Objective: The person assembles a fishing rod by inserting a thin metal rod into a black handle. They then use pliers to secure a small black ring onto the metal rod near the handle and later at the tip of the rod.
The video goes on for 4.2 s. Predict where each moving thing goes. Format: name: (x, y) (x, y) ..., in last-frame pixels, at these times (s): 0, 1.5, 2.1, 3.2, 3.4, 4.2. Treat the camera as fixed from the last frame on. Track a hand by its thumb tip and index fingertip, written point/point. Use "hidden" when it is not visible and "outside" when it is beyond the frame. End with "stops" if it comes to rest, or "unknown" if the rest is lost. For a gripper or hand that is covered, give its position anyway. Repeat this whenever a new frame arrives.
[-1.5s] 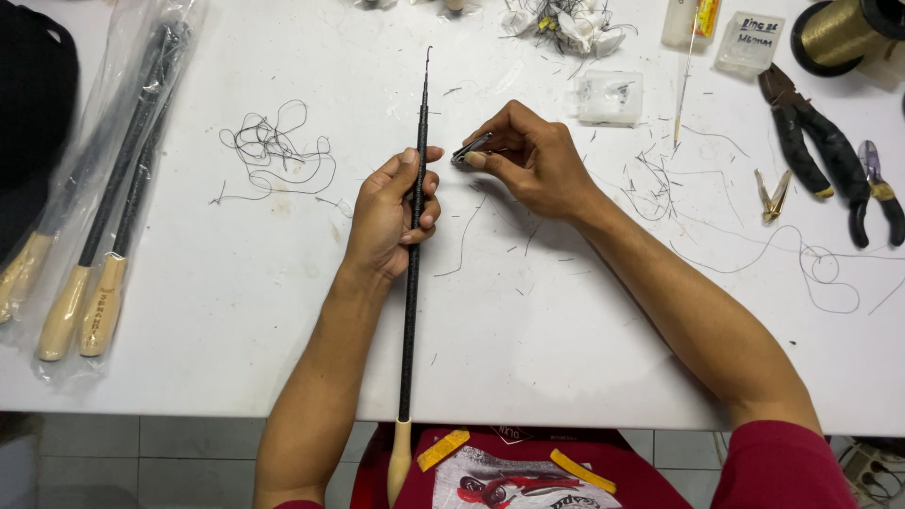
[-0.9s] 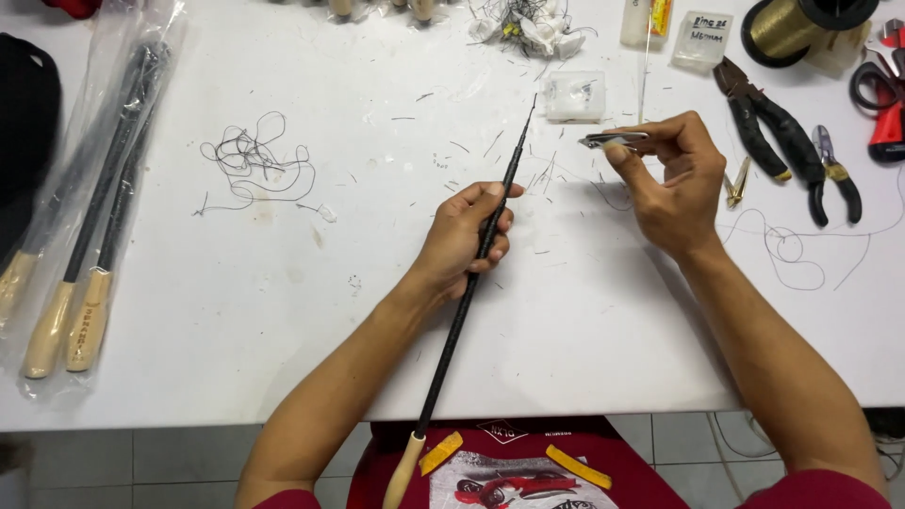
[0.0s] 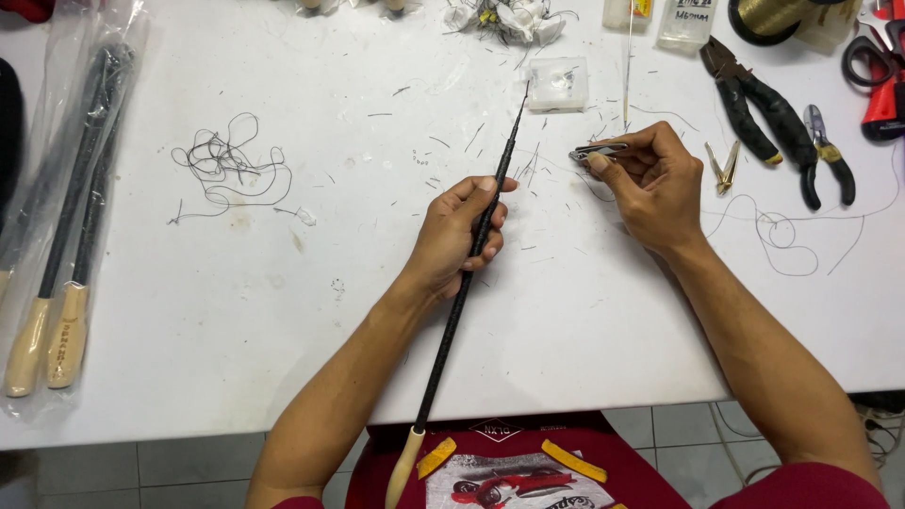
black telescopic fishing rod with wooden handle: (462, 294) (466, 292) (476, 257) (478, 233) (480, 234) (484, 241)
silver nail clipper: (600, 151) (615, 115) (599, 64) (588, 67) (592, 63) (587, 125)
left hand: (488, 180)/(512, 186) (500, 175)/(520, 183) (511, 144)/(530, 154) (508, 143)/(528, 148) (511, 146)/(532, 148) (520, 140)/(543, 153)
right hand: (598, 157)/(616, 145) (615, 118)/(636, 108) (598, 67)/(614, 56) (586, 73)/(600, 61) (592, 68)/(608, 57) (589, 140)/(612, 119)

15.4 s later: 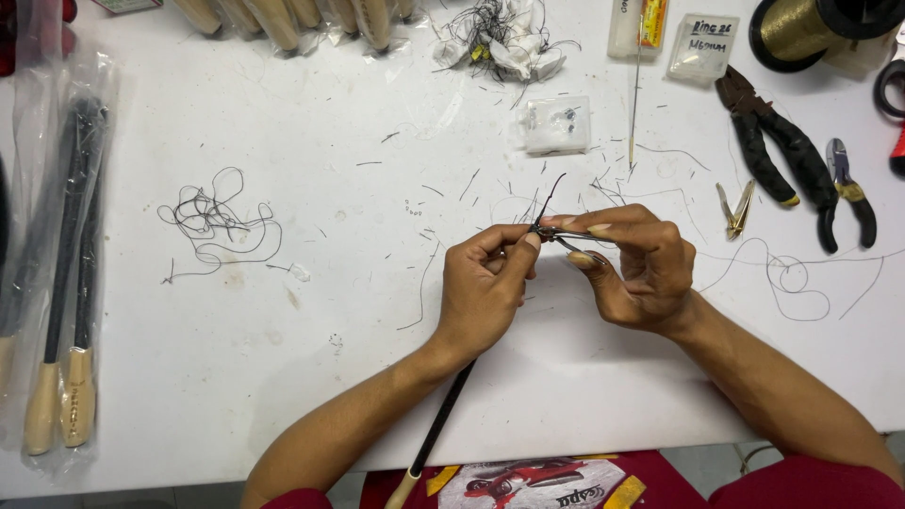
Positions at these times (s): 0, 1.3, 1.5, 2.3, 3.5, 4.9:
silver nail clipper: (574, 236) (573, 238) (573, 238) (573, 237) (584, 235) (611, 214)
right hand: (575, 255)/(598, 233) (571, 256)/(597, 234) (575, 255)/(599, 233) (577, 254)/(598, 232) (580, 255)/(610, 228) (604, 232)/(636, 185)

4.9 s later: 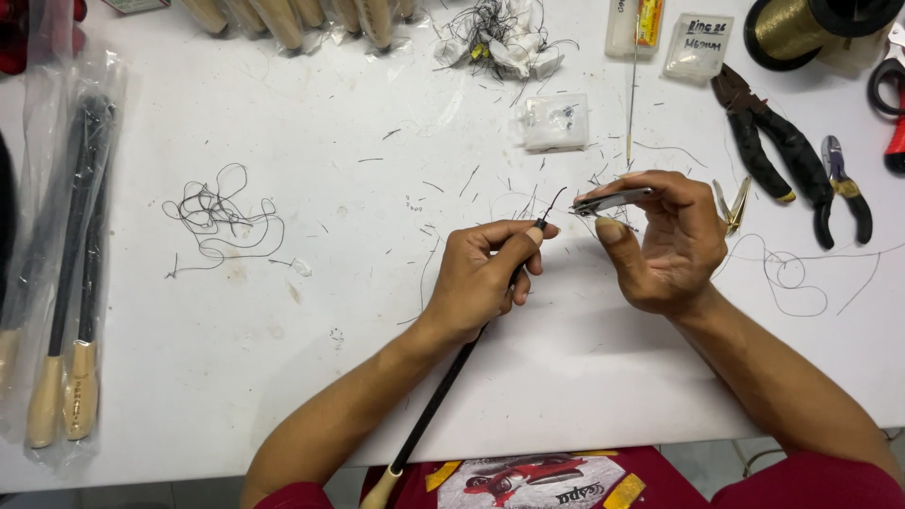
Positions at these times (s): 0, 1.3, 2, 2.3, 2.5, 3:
black telescopic fishing rod with wooden handle: (465, 351) (405, 442) (399, 456) (440, 405) (476, 372) (477, 378)
silver nail clipper: (608, 204) (568, 336) stops
left hand: (534, 234)/(554, 230) (511, 335)/(537, 342) (494, 352)/(513, 345) (483, 363)/(502, 340) (485, 378)/(507, 349) (486, 374)/(510, 344)
right hand: (601, 222)/(633, 176) (576, 299)/(566, 299) (528, 317)/(519, 319) (640, 188)/(636, 200) (747, 116)/(737, 136) (671, 187)/(635, 191)

